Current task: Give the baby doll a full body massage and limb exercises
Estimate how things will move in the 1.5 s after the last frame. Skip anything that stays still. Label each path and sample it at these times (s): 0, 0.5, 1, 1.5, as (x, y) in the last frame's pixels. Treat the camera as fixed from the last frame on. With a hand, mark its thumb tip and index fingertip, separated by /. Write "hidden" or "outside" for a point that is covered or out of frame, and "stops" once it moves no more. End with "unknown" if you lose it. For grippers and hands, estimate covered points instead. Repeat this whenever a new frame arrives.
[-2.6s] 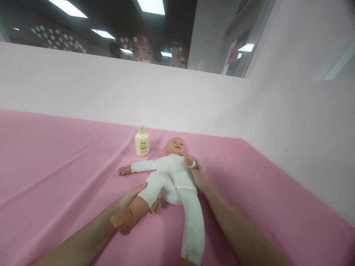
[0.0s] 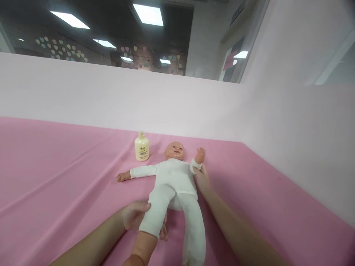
left hand: (149, 204)/(165, 223) (150, 206)/(163, 224) (153, 192)/(161, 214) (150, 211)/(163, 230)
right hand: (193, 167)/(193, 161) (200, 165)/(198, 158) (187, 173)/(184, 164) (202, 164)/(200, 161)

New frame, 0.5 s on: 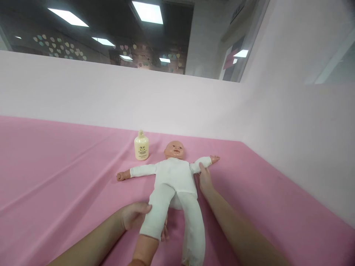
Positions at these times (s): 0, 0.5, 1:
left hand: (150, 205)/(163, 224) (153, 191)/(161, 213) (150, 210)/(163, 230)
right hand: (200, 164)/(198, 157) (187, 172)/(184, 163) (201, 163)/(200, 160)

